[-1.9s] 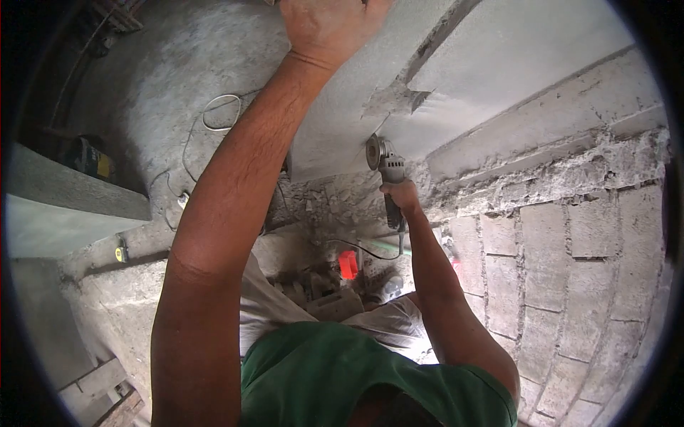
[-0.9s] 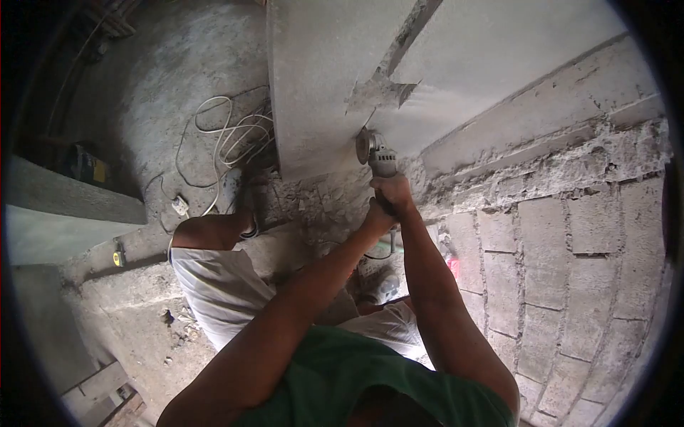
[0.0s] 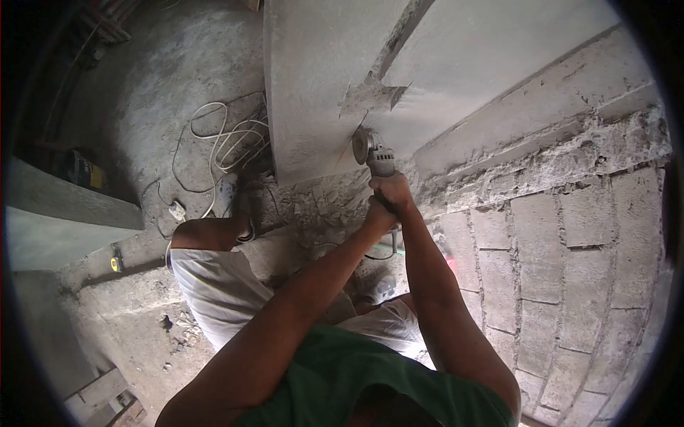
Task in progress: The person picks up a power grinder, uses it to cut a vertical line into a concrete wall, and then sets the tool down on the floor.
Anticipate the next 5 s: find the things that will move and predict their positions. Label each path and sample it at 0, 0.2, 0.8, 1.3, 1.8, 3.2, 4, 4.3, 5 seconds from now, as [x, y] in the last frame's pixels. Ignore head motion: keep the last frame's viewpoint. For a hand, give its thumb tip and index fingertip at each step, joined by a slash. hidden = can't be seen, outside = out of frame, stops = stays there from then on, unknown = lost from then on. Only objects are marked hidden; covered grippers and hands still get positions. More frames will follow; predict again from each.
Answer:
gray corded angle grinder: [382, 167] [384, 165] [383, 163] [383, 160] [386, 160] [391, 153] [403, 166] [404, 163] [372, 196]
left hand: [410, 214]/[392, 193] [410, 209]/[390, 194] [408, 208]/[391, 188] [409, 206]/[395, 186] [413, 208]/[395, 188] [419, 205]/[399, 185] [426, 213]/[404, 187] [424, 211]/[407, 187] outside
right hand: [375, 184]/[379, 180] [377, 179]/[382, 178] [374, 175]/[382, 178] [374, 173]/[383, 174] [377, 173]/[383, 176] [381, 167]/[386, 171] [393, 178]/[398, 176] [395, 176]/[400, 175] [368, 204]/[373, 204]

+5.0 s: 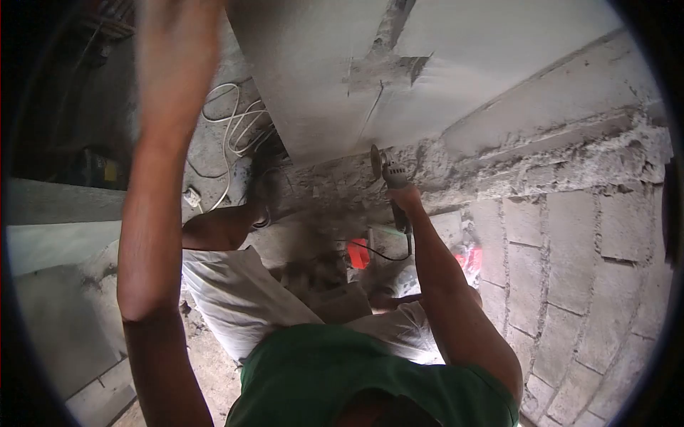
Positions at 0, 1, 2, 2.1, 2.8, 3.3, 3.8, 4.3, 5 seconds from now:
gray corded angle grinder: [395, 180] [383, 178] [382, 176] stops
left hand: outside outside [342, 186]/[338, 158] [338, 218]/[343, 193] [341, 230]/[347, 209] [337, 230]/[343, 207] [337, 228]/[343, 203] [333, 229]/[340, 205] [331, 230]/[339, 207]
right hand: [390, 190]/[396, 189] [377, 185]/[386, 187] [376, 182]/[387, 181] [376, 182]/[387, 180] [373, 181]/[384, 180] [373, 181]/[382, 182] [373, 179]/[383, 177] [376, 182]/[387, 179] [377, 181]/[389, 178]

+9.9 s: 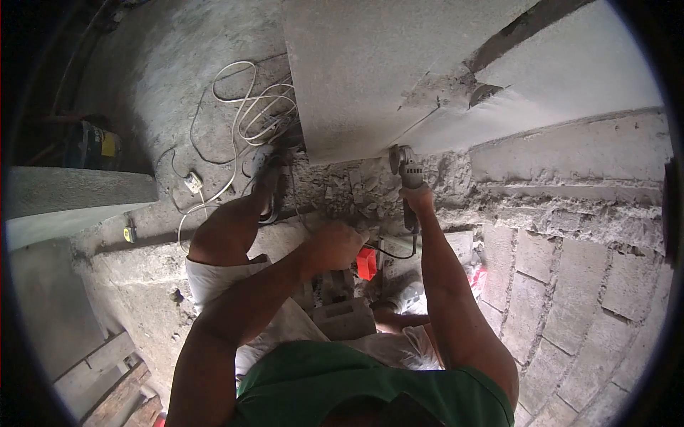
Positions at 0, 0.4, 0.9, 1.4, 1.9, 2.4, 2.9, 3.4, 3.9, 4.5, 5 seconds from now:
gray corded angle grinder: [411, 178] [410, 177] [414, 181] [418, 182] [417, 185] [420, 191] [416, 186] [418, 182] stops
left hand: [349, 254]/[358, 237] [348, 251]/[358, 236] [350, 253]/[362, 233] [348, 255]/[360, 234] [346, 257]/[361, 233] [411, 245]/[398, 223] [413, 226]/[406, 218] [419, 228]/[420, 210] [427, 219]/[418, 205] [431, 224]/[425, 205] [431, 219]/[423, 201]
right hand: [402, 188]/[413, 186] [400, 186]/[413, 184] [405, 193]/[415, 189] [409, 193]/[420, 187] [409, 197]/[420, 195] [410, 201]/[425, 196] [408, 197]/[421, 194] [409, 194]/[424, 189] [409, 191]/[423, 186] stops

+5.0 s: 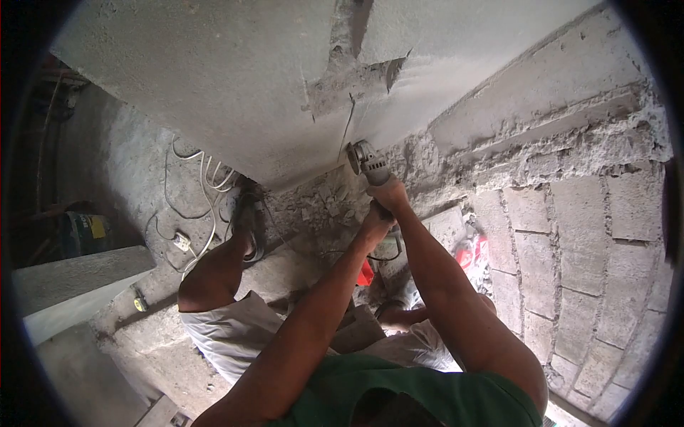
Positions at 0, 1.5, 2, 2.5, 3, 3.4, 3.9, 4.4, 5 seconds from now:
left hand: [401, 211]/[389, 195] [411, 217]/[394, 200] [411, 218]/[396, 202] [417, 221]/[405, 204] [411, 215]/[393, 202] [406, 213]/[389, 198] [404, 209]/[388, 197] [407, 221]/[395, 207] [412, 221]/[391, 203]

